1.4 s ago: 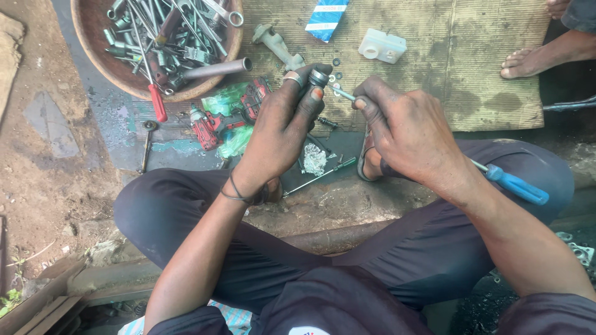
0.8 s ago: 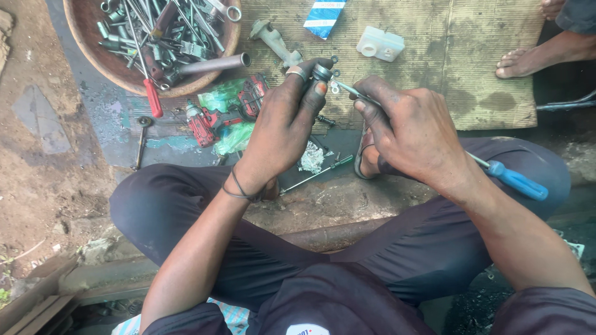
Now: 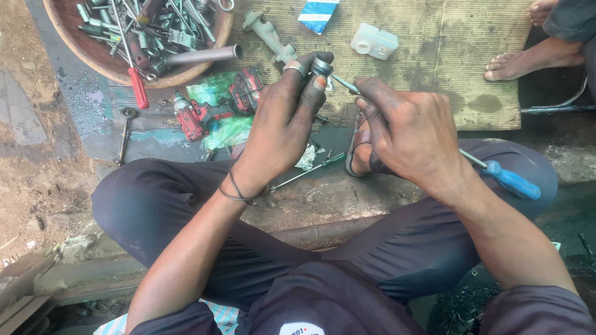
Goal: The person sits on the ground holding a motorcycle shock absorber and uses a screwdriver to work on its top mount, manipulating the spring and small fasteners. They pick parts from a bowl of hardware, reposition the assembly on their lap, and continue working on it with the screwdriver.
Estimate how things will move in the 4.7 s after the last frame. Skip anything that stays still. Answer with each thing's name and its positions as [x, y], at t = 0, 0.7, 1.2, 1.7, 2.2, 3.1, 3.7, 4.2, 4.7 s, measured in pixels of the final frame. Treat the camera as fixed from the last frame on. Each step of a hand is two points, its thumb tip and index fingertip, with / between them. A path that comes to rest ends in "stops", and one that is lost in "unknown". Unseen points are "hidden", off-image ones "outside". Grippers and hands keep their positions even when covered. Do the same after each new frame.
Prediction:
blue-handled screwdriver: [466, 154] [462, 152] [459, 153] [472, 151] [470, 155] [457, 171] [491, 195] [521, 170] hidden
dark metal piston rod: [320, 68] [321, 79] [320, 99] [322, 104] [322, 113] [329, 98] [332, 92] [309, 76] [284, 70]
left hand: [323, 81]/[327, 54] [322, 90]/[319, 82] [324, 114]/[312, 95] [323, 114]/[312, 92] [319, 123]/[308, 102] [322, 110]/[314, 81] [321, 87]/[344, 85] [305, 84]/[323, 73] [296, 61]/[296, 79]
right hand: [363, 103]/[356, 85] [372, 116]/[354, 90] [365, 119]/[356, 114] [362, 120]/[353, 116] [362, 143]/[355, 128] [345, 114]/[342, 110] [367, 122]/[367, 95] [434, 102]/[428, 87] [515, 73]/[497, 77]

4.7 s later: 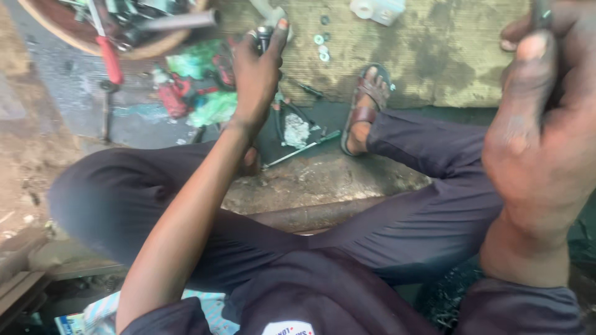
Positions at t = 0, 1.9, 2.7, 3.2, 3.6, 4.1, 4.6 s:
dark metal piston rod: [264, 39] hidden [342, 49] stops
pale grey cloth: hidden hidden [242, 328] [331, 322] [328, 298] [331, 314] hidden
left hand: [281, 27]/[282, 49] [264, 308]/[248, 305] outside outside [332, 313]/[344, 314] [334, 326]/[343, 302] [300, 298]/[313, 294]
right hand: [532, 53]/[509, 56] [387, 76]/[382, 75] outside/[220, 295] outside/[296, 329] [348, 326]/[318, 312] [367, 322]/[336, 308] [346, 313]/[288, 270]

